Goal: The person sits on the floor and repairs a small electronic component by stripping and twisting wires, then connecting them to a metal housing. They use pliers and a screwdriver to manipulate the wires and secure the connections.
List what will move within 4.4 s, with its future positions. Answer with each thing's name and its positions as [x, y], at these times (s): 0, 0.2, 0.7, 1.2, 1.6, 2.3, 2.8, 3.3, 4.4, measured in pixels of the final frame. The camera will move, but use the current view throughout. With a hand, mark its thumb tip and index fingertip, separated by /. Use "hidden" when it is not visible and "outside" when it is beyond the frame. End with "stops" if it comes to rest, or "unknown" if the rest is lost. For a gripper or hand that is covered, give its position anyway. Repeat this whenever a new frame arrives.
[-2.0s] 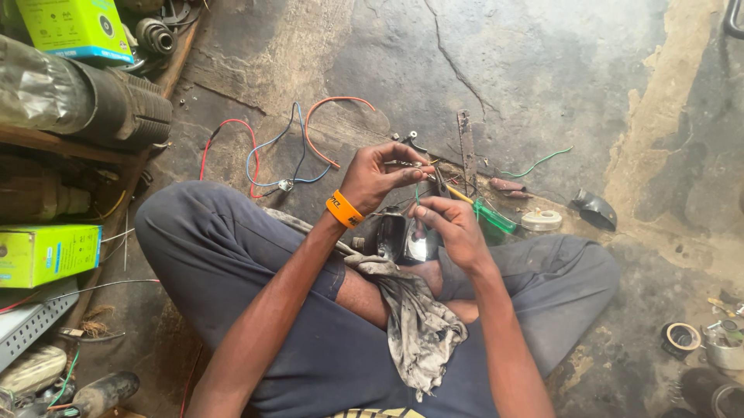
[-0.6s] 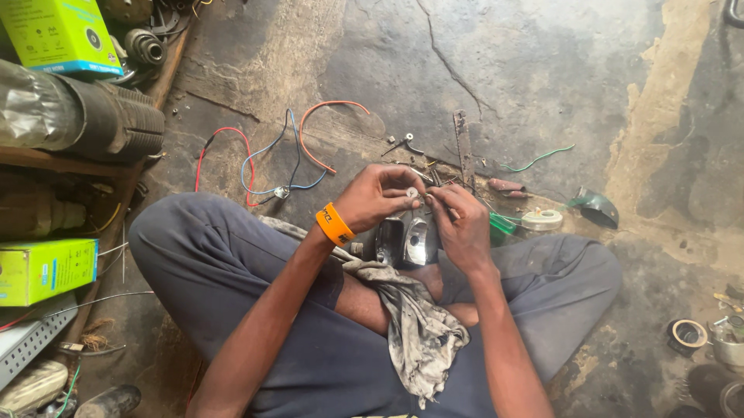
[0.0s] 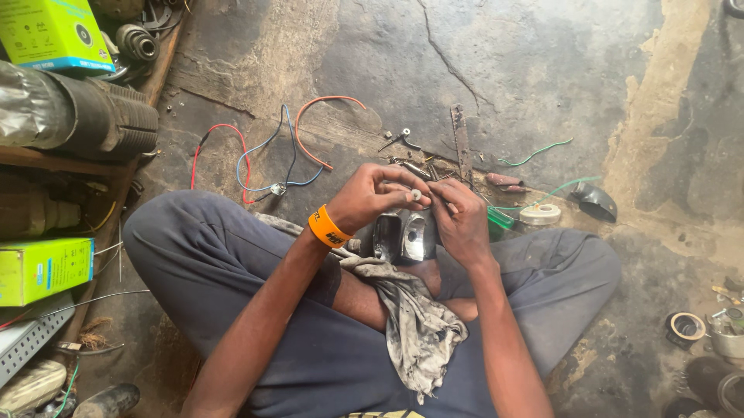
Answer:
green wire with round contact tip: [511, 207] [509, 226] [511, 259] [413, 197] [448, 182] [381, 178] [391, 161] [402, 198] [414, 196]
small metal coil spring: hidden hidden hidden hidden hidden hidden [386, 178] [402, 218] [403, 219]
left hand: [410, 198]/[425, 190] [407, 197]/[419, 192] [388, 235]/[395, 224] [350, 206]/[351, 192] [343, 197]/[343, 183] [339, 187]/[336, 174] [346, 186]/[337, 169] [372, 207]/[383, 195] [389, 224]/[402, 209]
right hand: [431, 194]/[428, 184] [427, 201]/[422, 191] [422, 248]/[420, 239] [469, 226]/[465, 219] [441, 224]/[436, 220] [416, 233]/[415, 226] [395, 189]/[397, 177] [421, 216]/[414, 211] [419, 210]/[414, 203]

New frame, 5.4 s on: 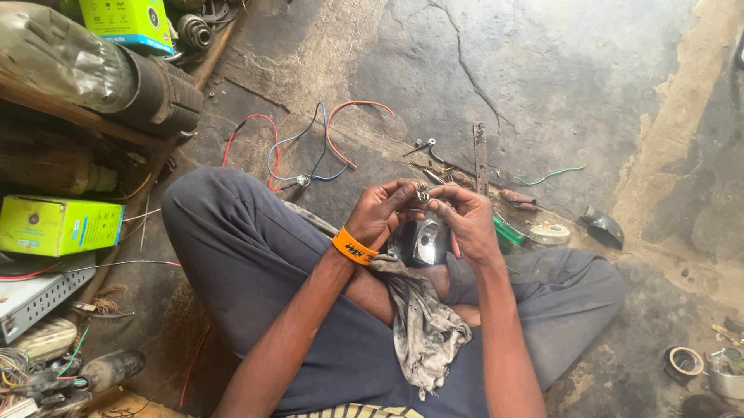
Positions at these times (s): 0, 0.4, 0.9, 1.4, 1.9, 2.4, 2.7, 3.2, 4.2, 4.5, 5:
green wire with round contact tip: [432, 193] [418, 193] [418, 194] [417, 196] [415, 195] [406, 199] [404, 197] [402, 201] [404, 226] [405, 233] [404, 234]
small metal coil spring: [422, 195] [409, 208] [407, 212] [406, 210] [401, 212] [398, 213] [395, 216] [393, 219] [412, 202] [421, 211] [463, 209]
left hand: [407, 187]/[423, 186] [408, 182]/[419, 186] [412, 181]/[414, 189] [411, 183]/[411, 196] [405, 179]/[410, 184] [396, 172]/[402, 187] [395, 173]/[401, 187] [402, 180]/[402, 194] [402, 178]/[403, 174] [398, 177]/[399, 175] [408, 183]/[412, 177]
right hand: [431, 204]/[429, 196] [421, 214]/[416, 206] [418, 215]/[420, 205] [416, 217]/[414, 207] [407, 218]/[405, 210] [411, 216]/[414, 204] [410, 220]/[413, 209] [407, 223]/[408, 213] [411, 212]/[416, 180] [426, 215]/[423, 198] [471, 212]/[459, 197]

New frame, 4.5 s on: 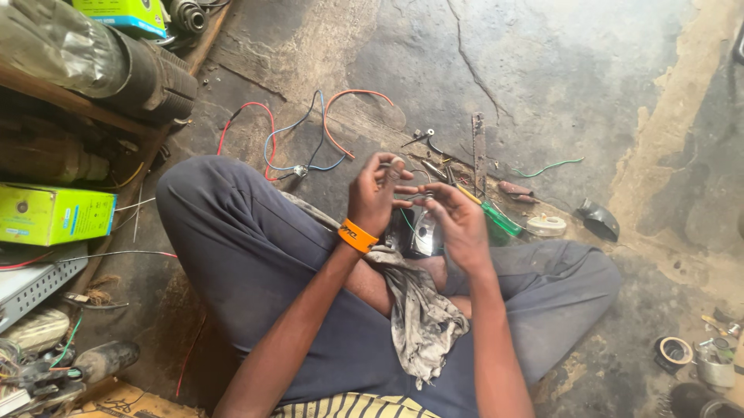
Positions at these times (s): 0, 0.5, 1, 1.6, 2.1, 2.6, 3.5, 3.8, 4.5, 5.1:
green wire with round contact tip: [407, 221] [406, 222] [439, 182] [443, 184] [426, 179] [404, 172] [413, 187] [416, 192] [436, 170] [456, 212]
small metal coil spring: [423, 199] [465, 197] [464, 191] [486, 193] [489, 204] [493, 206] [493, 214] [486, 218] [459, 198] [465, 205]
short brown wire: hidden [441, 173] [445, 173] [458, 171] [460, 166] [456, 173] [445, 187] [453, 179] [456, 166] hidden
left hand: [401, 164]/[401, 162] [410, 170]/[414, 165] [415, 185]/[429, 178] [410, 176]/[425, 171] [398, 167]/[413, 162] [379, 153]/[387, 140] [406, 173]/[411, 155] [408, 175]/[413, 156] [400, 172]/[420, 171] [434, 208]/[447, 208]
right hand: [427, 203]/[425, 186] [473, 200]/[461, 185] [474, 194]/[462, 180] [500, 197]/[483, 181] [505, 214]/[490, 191] [508, 214]/[498, 192] [504, 221]/[494, 202] [499, 227]/[492, 209] [459, 200]/[451, 182] [459, 203]/[459, 183]

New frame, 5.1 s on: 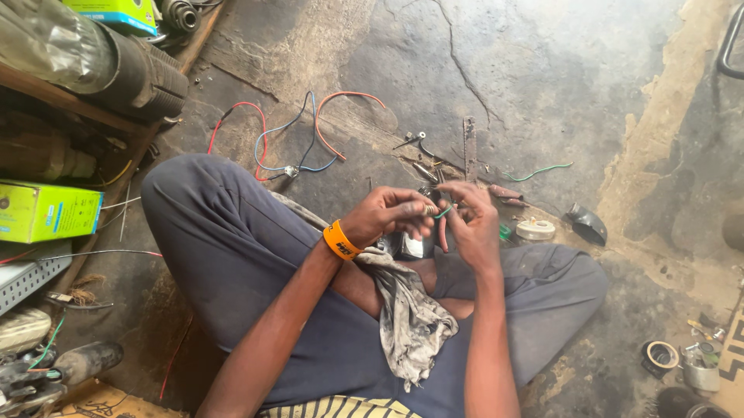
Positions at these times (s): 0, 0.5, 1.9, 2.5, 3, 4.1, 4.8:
green wire with round contact tip: [442, 212] [439, 198] [438, 195] [429, 195] [420, 185] [418, 198] [428, 201]
small metal coil spring: [451, 206] [445, 188] [439, 189] [432, 186] hidden [417, 196] [414, 198]
left hand: [419, 208]/[433, 208] [412, 203]/[425, 198] [413, 201]/[431, 193] [407, 200]/[424, 193] [404, 182]/[421, 182] [406, 199]/[408, 190] [405, 211]/[403, 197]
right hand: [445, 204]/[445, 184] [447, 189]/[443, 178] [442, 193]/[437, 178] [436, 192]/[431, 174] [430, 195]/[432, 177] [425, 207]/[424, 200] [460, 208]/[457, 200]

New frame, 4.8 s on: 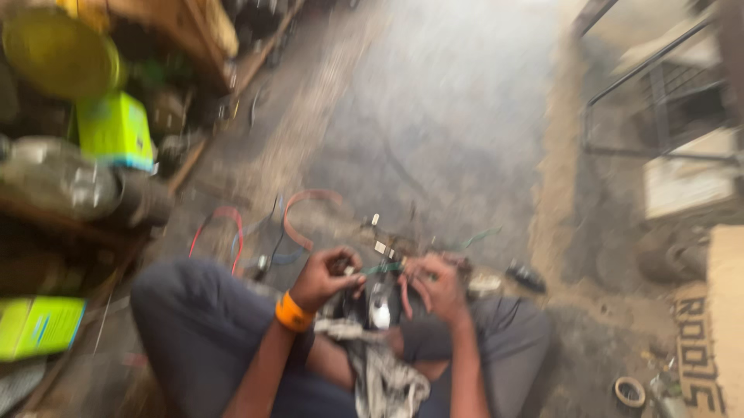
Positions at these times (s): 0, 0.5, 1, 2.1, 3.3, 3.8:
green wire with round contact tip: [381, 268] [391, 265] [396, 267] [378, 231] [424, 271] [431, 272]
small metal coil spring: [368, 266] [364, 266] [367, 268] [359, 257] [407, 311] [403, 302]
left hand: [362, 278]/[359, 267] [359, 268]/[371, 260] [355, 267]/[370, 263] [350, 261]/[356, 246] [400, 314]/[413, 300] [397, 304]/[409, 289]
right hand: [409, 272]/[407, 266] [407, 267]/[407, 259] [404, 265]/[402, 261] [425, 250]/[429, 236] [438, 279]/[416, 279] [426, 279]/[424, 280]

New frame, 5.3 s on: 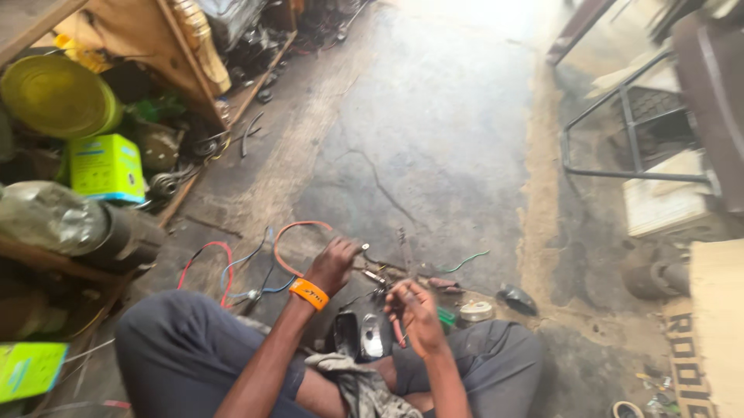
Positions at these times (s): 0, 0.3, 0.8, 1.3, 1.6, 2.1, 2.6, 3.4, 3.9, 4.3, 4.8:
green wire with round contact tip: [363, 238] [350, 231] [328, 219] [334, 216] stops
bulb socket with red, blue and black wires: [252, 294] [252, 294] [252, 294] [260, 275] [290, 269] [341, 281] [348, 287] [345, 283] stops
left hand: [350, 257]/[366, 242] [338, 268]/[346, 260] [325, 272]/[325, 252] [248, 276]/[252, 266] [276, 277]/[277, 264] [327, 289]/[340, 273] [334, 288]/[348, 280] [338, 291]/[346, 279] [340, 291]/[346, 281] [334, 281]/[346, 274] [335, 274]/[346, 274]
right hand: [404, 290]/[396, 291] [397, 288]/[390, 289] [388, 288]/[382, 287] [380, 290]/[374, 291] [384, 288]/[378, 288] [362, 289]/[357, 285] [353, 295]/[354, 272] [345, 295]/[349, 280] [343, 304]/[348, 282] [357, 295]/[360, 281] [349, 300]/[350, 277]

